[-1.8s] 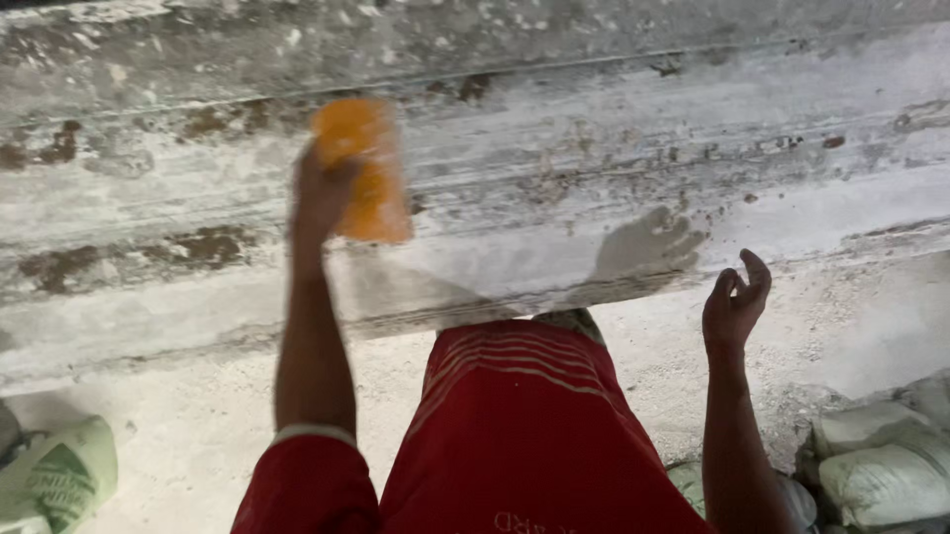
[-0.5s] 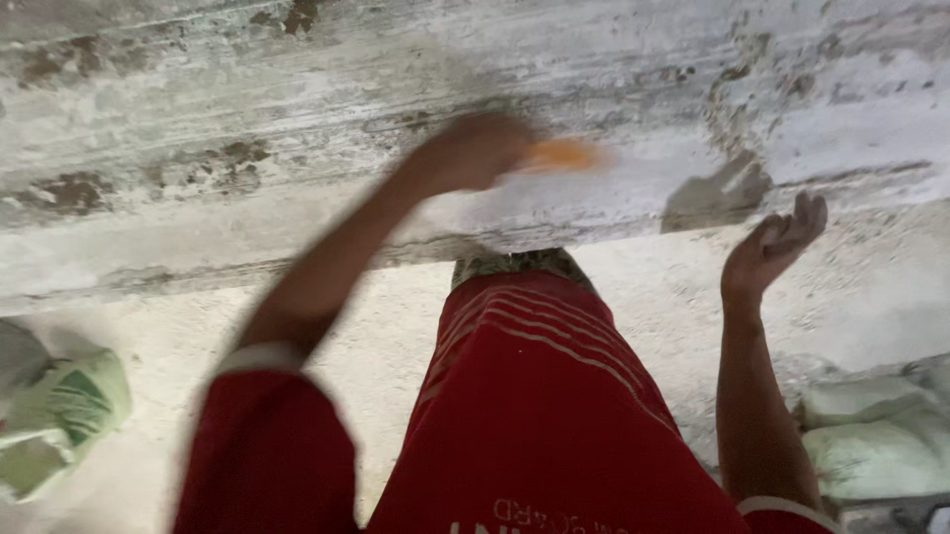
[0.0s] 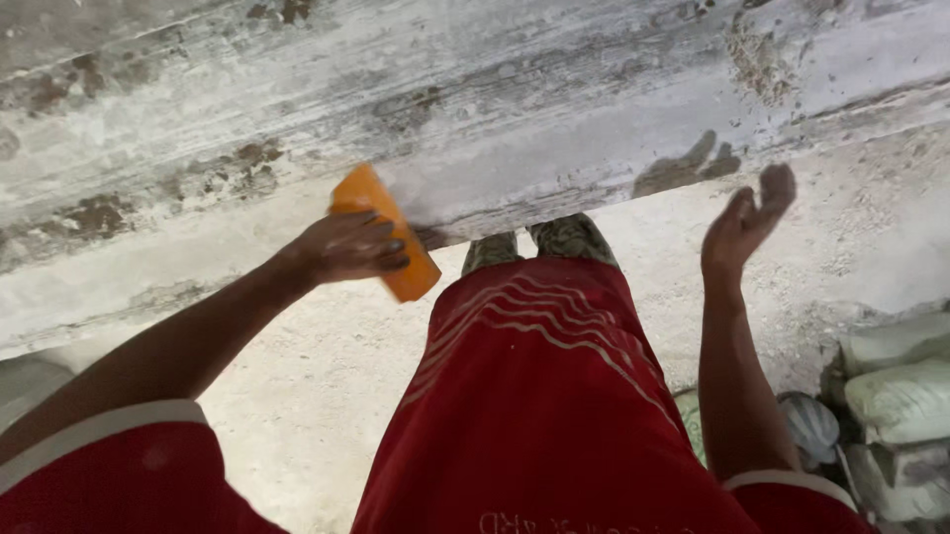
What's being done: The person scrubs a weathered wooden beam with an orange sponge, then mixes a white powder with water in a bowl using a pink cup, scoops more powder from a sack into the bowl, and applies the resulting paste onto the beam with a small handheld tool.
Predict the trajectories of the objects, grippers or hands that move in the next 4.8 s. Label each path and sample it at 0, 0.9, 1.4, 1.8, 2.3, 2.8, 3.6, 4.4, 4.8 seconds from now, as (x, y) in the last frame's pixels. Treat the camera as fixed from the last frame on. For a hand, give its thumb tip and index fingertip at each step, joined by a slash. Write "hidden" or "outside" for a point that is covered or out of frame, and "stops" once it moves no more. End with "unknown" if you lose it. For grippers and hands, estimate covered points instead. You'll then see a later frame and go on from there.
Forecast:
orange plastic scraper: (386, 233) (633, 171) (929, 89) (900, 98) (821, 71) outside outside outside outside
left hand: (377, 253)/(403, 250) (635, 190)/(650, 185) (936, 112)/outside (940, 118)/(928, 109) (810, 118)/(877, 87) (947, 20)/outside outside outside outside
right hand: (752, 174)/(787, 153) (811, 249)/(820, 232) (936, 182)/(935, 165) outside outside outside outside outside outside

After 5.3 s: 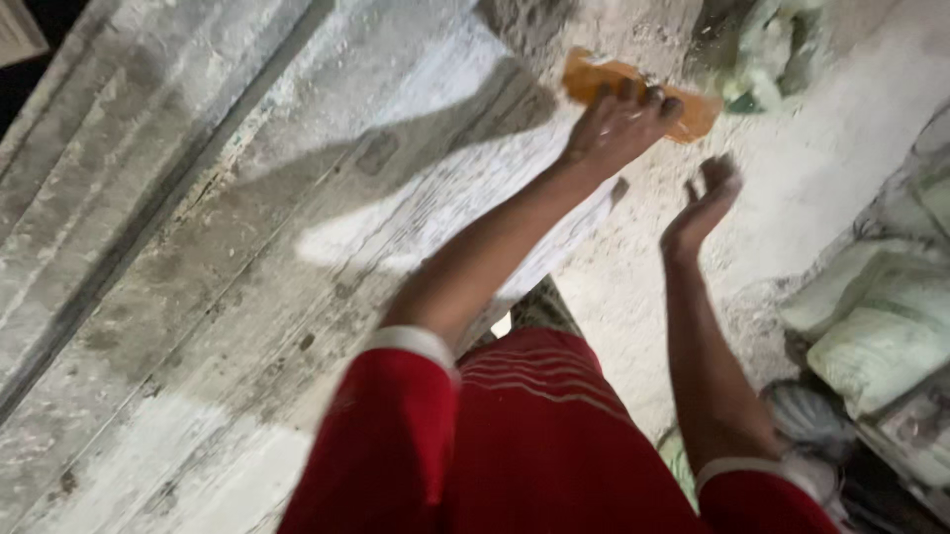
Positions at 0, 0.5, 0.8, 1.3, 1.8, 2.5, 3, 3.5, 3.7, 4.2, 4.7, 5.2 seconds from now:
orange plastic scraper: (641, 93) (499, 106) (621, 64) (506, 93) (574, 93) (464, 51) (509, 124) (431, 221) (403, 273) (333, 526) outside outside
left hand: (649, 114)/(676, 84) (515, 129)/(526, 117) (593, 75)/(598, 52) (497, 63)/(478, 61) (546, 102)/(551, 95) (558, 44)/(558, 43) (520, 133)/(525, 122) (417, 227)/(396, 201) (388, 290)/(370, 274) outside outside outside
right hand: (746, 164)/(733, 136) (636, 134)/(635, 116) (641, 134)/(632, 124) (639, 137)/(629, 132) (626, 147)/(620, 141) (633, 143)/(619, 143) (631, 141)/(620, 141) (565, 131)/(565, 121) (411, 191)/(409, 190) (302, 501)/(324, 486) outside outside

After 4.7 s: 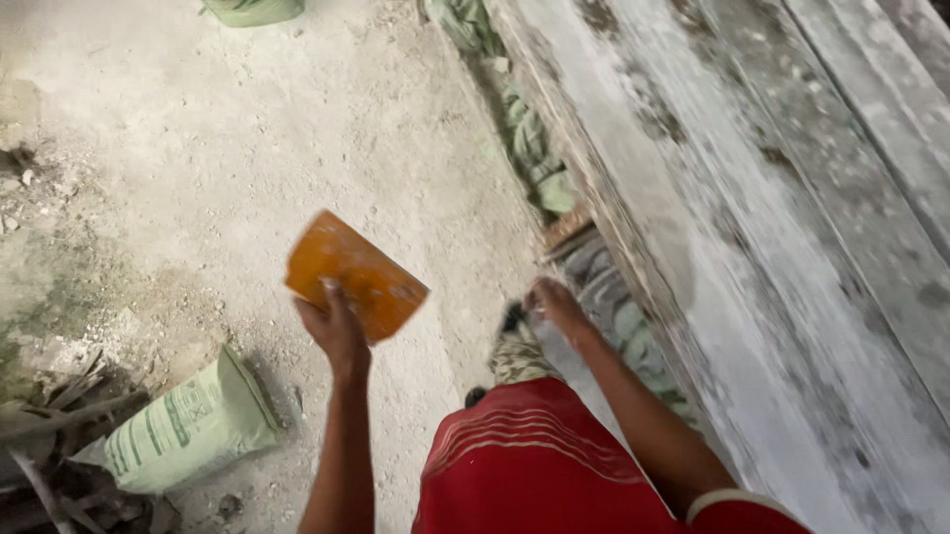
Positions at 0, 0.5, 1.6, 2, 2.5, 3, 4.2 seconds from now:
orange plastic scraper: (358, 277) (366, 123) outside outside outside outside outside
left hand: (330, 281)/(311, 274) (347, 126)/(339, 125) outside outside outside outside outside
right hand: (531, 276)/(518, 290) (577, 165)/(565, 141) outside outside outside outside outside

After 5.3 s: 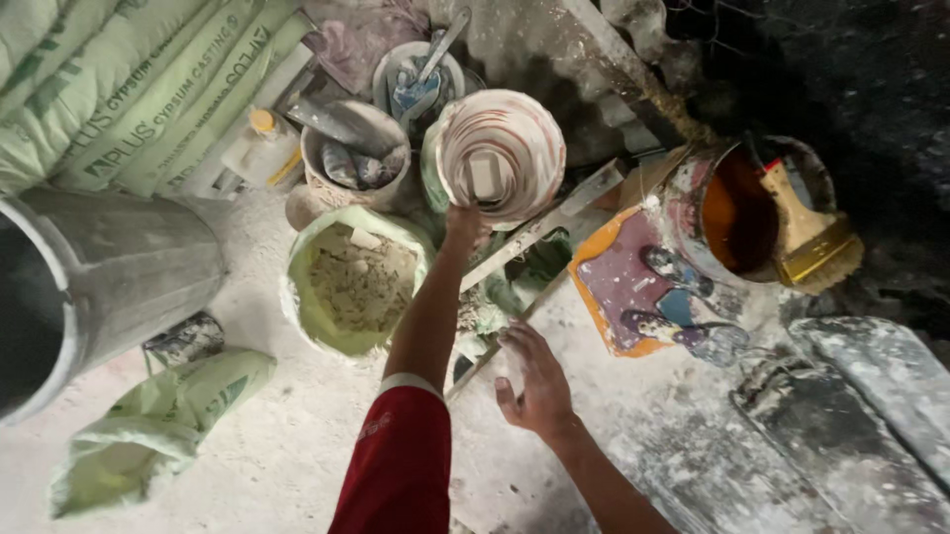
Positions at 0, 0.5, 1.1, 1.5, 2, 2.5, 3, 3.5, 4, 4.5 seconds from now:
plaster-coated orange bucket: (499, 156) (437, 224) (503, 415) (485, 420) (437, 393) (648, 454) outside outside outside outside
small plaster-covered rectangular scraper: (484, 175) (409, 230) (465, 364) (514, 470) (620, 347) hidden hidden hidden hidden hidden
left hand: (483, 182)/(472, 177) (393, 325)/(392, 303) (465, 503)/(461, 472) (453, 502)/(466, 481) (423, 484)/(440, 466) outside/(528, 484) outside outside outside outside
right hand: (498, 370)/(502, 330) (511, 364)/(507, 348) (501, 405)/(498, 398) (561, 495)/(559, 473) (634, 369)/(652, 361) (710, 491)/(696, 433) outside outside outside outside

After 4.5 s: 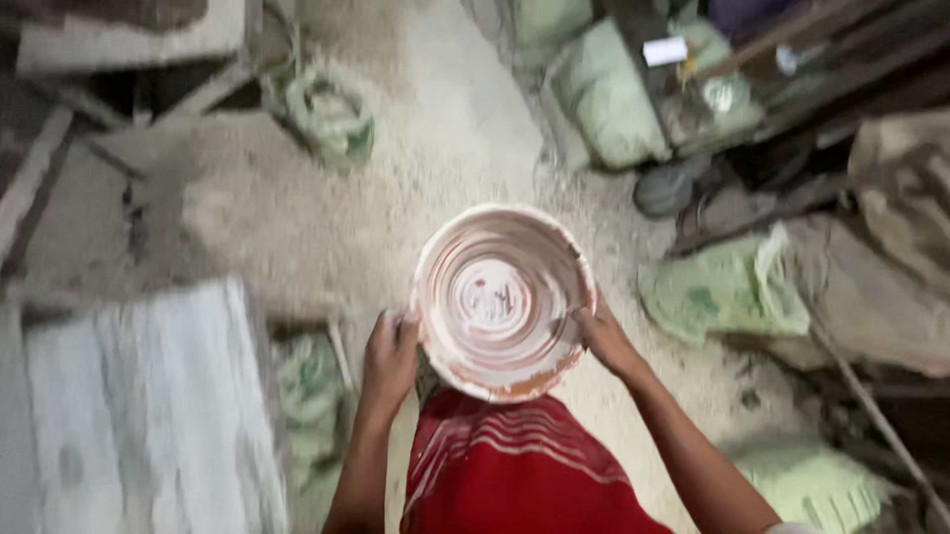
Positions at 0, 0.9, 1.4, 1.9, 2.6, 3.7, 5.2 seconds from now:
plaster-coated orange bucket: (502, 303) outside outside outside outside outside outside
left hand: (413, 318)/(417, 316) outside outside outside outside outside unknown
right hand: (576, 310)/(580, 277) outside outside outside outside outside outside

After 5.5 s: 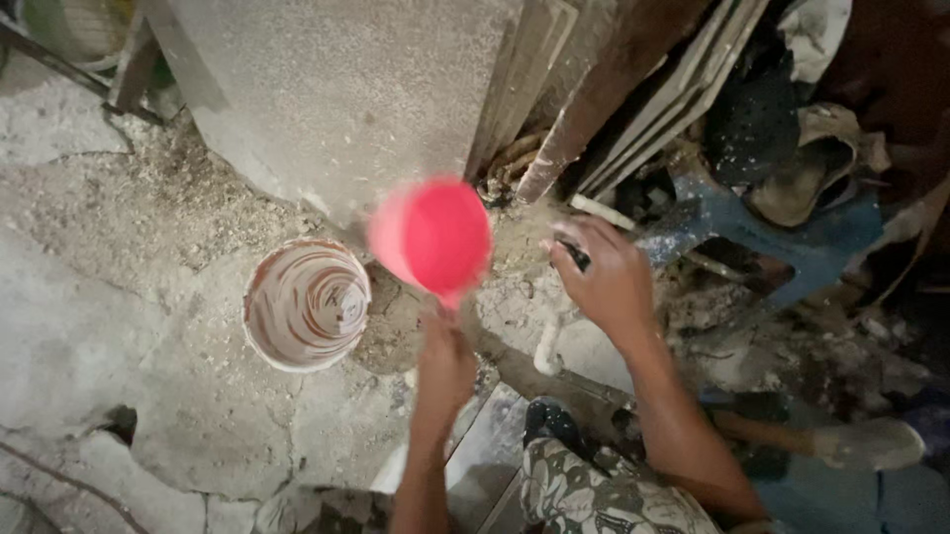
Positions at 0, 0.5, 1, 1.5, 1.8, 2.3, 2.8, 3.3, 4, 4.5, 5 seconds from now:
pink water dipper cup: (435, 237) (527, 258) (526, 267) (527, 265) (529, 269) (530, 271) (522, 272) (516, 274) (517, 274) stops
black tap handle: (573, 254) (577, 258) (584, 264) (583, 264) (583, 264) (586, 261) (588, 260) (591, 261) stops
left hand: (452, 321)/(448, 302) (501, 302)/(488, 303) (507, 312)/(495, 316) (504, 307)/(491, 321) (504, 307)/(491, 321) (506, 308)/(495, 323) (504, 309)/(489, 324) (496, 308)/(484, 320) (500, 310)/(484, 329) (501, 307)/(486, 326) (503, 308)/(492, 329)
right hand: (550, 255)/(554, 232) (568, 253)/(560, 235) (570, 251)/(566, 235) (569, 255)/(566, 241) (567, 255)/(567, 240) (570, 254)/(572, 238) stops

